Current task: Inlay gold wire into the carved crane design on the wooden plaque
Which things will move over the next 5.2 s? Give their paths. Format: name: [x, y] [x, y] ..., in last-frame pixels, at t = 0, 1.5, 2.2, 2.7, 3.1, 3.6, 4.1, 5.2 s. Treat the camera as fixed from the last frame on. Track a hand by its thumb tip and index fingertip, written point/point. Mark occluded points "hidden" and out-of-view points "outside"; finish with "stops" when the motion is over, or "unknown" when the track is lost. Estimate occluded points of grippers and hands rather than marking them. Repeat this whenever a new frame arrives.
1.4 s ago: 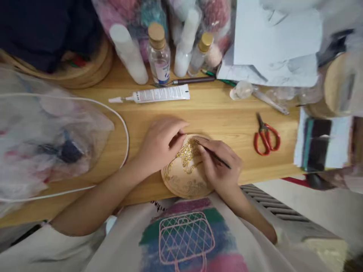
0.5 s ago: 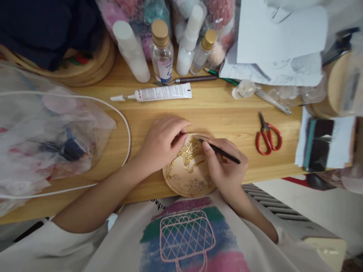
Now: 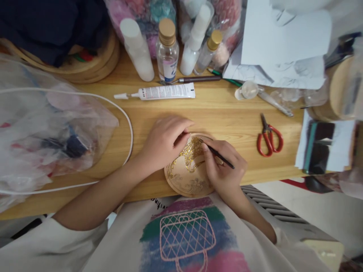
black tweezers: [218, 155] [219, 152] [224, 147] [222, 148] [243, 153] [250, 162] [249, 163] [251, 151]
left hand: [188, 133]/[194, 127] [188, 133]/[194, 127] [188, 134]/[195, 128] [189, 133]/[194, 128] [191, 136]/[194, 133] [203, 152]/[198, 150] [203, 153]/[201, 156] [185, 141]/[186, 138]
right hand: [205, 148]/[200, 143] [206, 147]/[200, 143] [207, 142]/[204, 141] [206, 144]/[203, 141] [221, 146]/[224, 140] [219, 159]/[226, 153] [217, 162]/[221, 157] [225, 150]/[224, 146]

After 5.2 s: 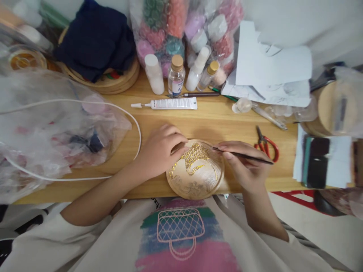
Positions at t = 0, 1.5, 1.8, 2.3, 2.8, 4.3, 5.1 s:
round wooden plaque with crane design: [195, 169] [187, 159] stops
black tweezers: [243, 156] [234, 172] [236, 170] [237, 168] [237, 167] stops
left hand: [187, 145]/[187, 143] [206, 162]/[209, 157] stops
right hand: [222, 155]/[220, 150] [223, 166]/[217, 160] [220, 166]/[219, 160] [221, 164]/[220, 160] stops

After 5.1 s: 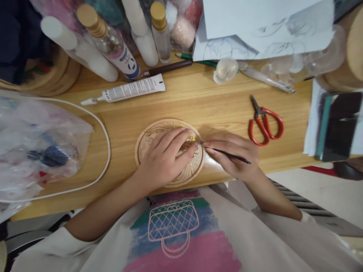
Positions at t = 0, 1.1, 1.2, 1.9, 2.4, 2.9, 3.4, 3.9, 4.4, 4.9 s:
black tweezers: [226, 153] [247, 148] [248, 148] [241, 140] [229, 146] [225, 153] [224, 153] [224, 153] [242, 150] [233, 148]
left hand: [190, 153]/[196, 144] [187, 143]/[191, 130] [187, 143]/[191, 131] [185, 151]/[190, 134] [189, 165]/[193, 146] [189, 164]/[195, 146] [188, 162]/[195, 144] stops
right hand: [208, 152]/[202, 149] [219, 156]/[224, 145] [218, 154]/[221, 143] [214, 143]/[217, 136] [203, 145]/[204, 141] [202, 149]/[202, 146] [203, 147]/[201, 146] [203, 147]/[201, 146] [214, 143]/[218, 140] [206, 149]/[208, 145]

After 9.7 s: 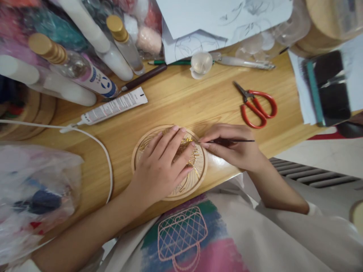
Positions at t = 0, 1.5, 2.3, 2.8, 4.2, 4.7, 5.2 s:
black tweezers: [226, 141] [229, 139] [233, 133] [222, 139] [226, 141] [224, 138] [223, 139]
left hand: [189, 163]/[193, 144] [189, 163]/[193, 144] [188, 161]/[190, 141] [190, 162]/[190, 140] [190, 162]/[191, 139] [190, 162]/[191, 136] [190, 162]/[192, 136]
right hand: [203, 145]/[201, 146] [203, 146]/[202, 145] [205, 140]/[206, 137] [199, 146]/[198, 145] [202, 149]/[201, 147] [199, 147]/[199, 142] [198, 146]/[198, 145]

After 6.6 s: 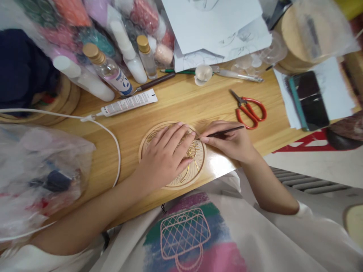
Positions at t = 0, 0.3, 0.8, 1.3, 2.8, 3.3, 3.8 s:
black tweezers: [221, 132] [227, 129] [234, 127] [226, 137] [223, 141] [226, 141] [229, 141]
left hand: [191, 156]/[194, 133] [192, 157]/[193, 134] [192, 160]/[194, 141] [195, 163]/[196, 147] stops
right hand: [200, 140]/[200, 140] [204, 136]/[205, 135] [207, 136]/[210, 130] [203, 143]/[203, 139] [203, 145]/[198, 143] [203, 143]/[199, 142] [205, 143]/[202, 140]

